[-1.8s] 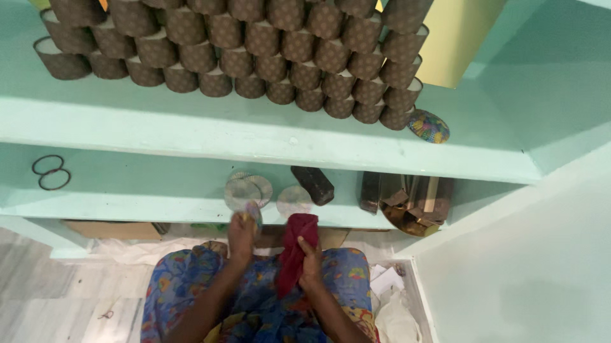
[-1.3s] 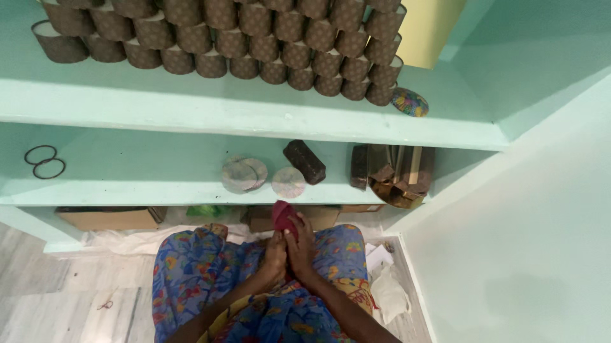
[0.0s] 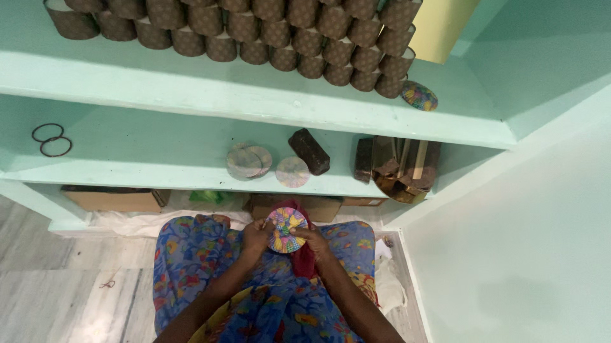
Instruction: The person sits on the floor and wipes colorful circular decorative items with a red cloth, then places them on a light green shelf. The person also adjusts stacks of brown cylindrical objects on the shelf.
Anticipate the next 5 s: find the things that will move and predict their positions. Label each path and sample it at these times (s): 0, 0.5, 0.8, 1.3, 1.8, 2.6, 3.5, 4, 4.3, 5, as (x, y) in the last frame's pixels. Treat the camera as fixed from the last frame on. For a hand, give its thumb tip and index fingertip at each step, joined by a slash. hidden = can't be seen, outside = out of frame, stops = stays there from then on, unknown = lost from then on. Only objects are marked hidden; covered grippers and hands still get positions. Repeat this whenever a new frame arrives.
red cloth: (304, 259) (300, 240) (290, 238) (265, 242) (271, 242) (284, 250) (288, 256) (289, 263) (290, 259) (276, 250)
colorful round paper liner: (285, 230) (272, 226) (249, 209) (290, 181) (300, 164) (294, 171) stops
left hand: (274, 222)/(277, 226) (258, 217)/(261, 219) (233, 207)/(237, 212) (273, 184)/(276, 183) (288, 167)/(286, 162) (280, 222)/(270, 219) (271, 233)/(269, 232) (276, 240)/(272, 237) (273, 235)/(273, 235) (257, 220)/(256, 217)
right hand: (292, 231)/(289, 220) (293, 230)/(292, 220) (288, 236)/(286, 221) (268, 255)/(262, 240) (275, 255)/(265, 242) (272, 241)/(272, 225) (268, 255)/(268, 235) (264, 246)/(264, 230) (264, 245)/(265, 231) (274, 250)/(273, 233)

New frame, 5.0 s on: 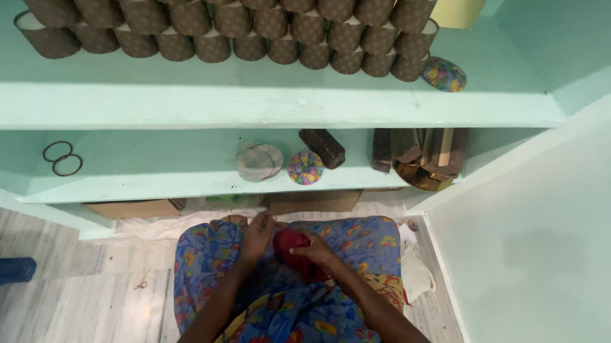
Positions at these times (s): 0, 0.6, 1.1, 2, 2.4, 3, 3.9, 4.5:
red cloth: (294, 251) (277, 258) (288, 243) (319, 245) (314, 256) (304, 240) (293, 241) (296, 239)
colorful round paper liner: (255, 164) (255, 164) (251, 180) (300, 225) (297, 231) (274, 209) (303, 170) (305, 172)
left hand: (272, 221)/(271, 217) (247, 179)/(248, 171) (246, 173)/(243, 172) (283, 218)/(285, 220) (284, 220)/(283, 222) (257, 199)/(254, 198) (295, 173)/(292, 163) (303, 175)/(287, 155)
right hand: (292, 251)/(290, 233) (283, 267)/(277, 249) (288, 246)/(288, 231) (318, 223)/(318, 211) (317, 222)/(301, 221) (305, 235)/(301, 227) (292, 250)/(286, 240) (292, 251)/(285, 241)

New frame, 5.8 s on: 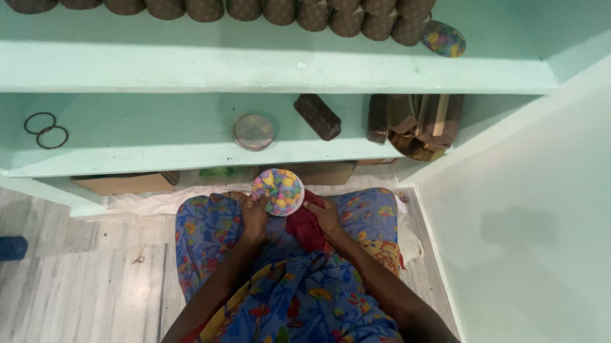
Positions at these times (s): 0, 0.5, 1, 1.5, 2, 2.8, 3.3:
red cloth: (305, 225) (308, 228) (314, 224) (301, 211) (290, 212) (303, 227) (306, 225)
left hand: (268, 194)/(269, 190) (269, 195)/(270, 191) (261, 195)/(261, 194) (271, 199)/(269, 193) (276, 199)/(277, 196) stops
right hand: (305, 203)/(303, 199) (308, 203)/(305, 198) (322, 195)/(322, 195) (300, 216)/(301, 204) (289, 236)/(285, 223) (298, 207)/(295, 198) (302, 206)/(304, 190)

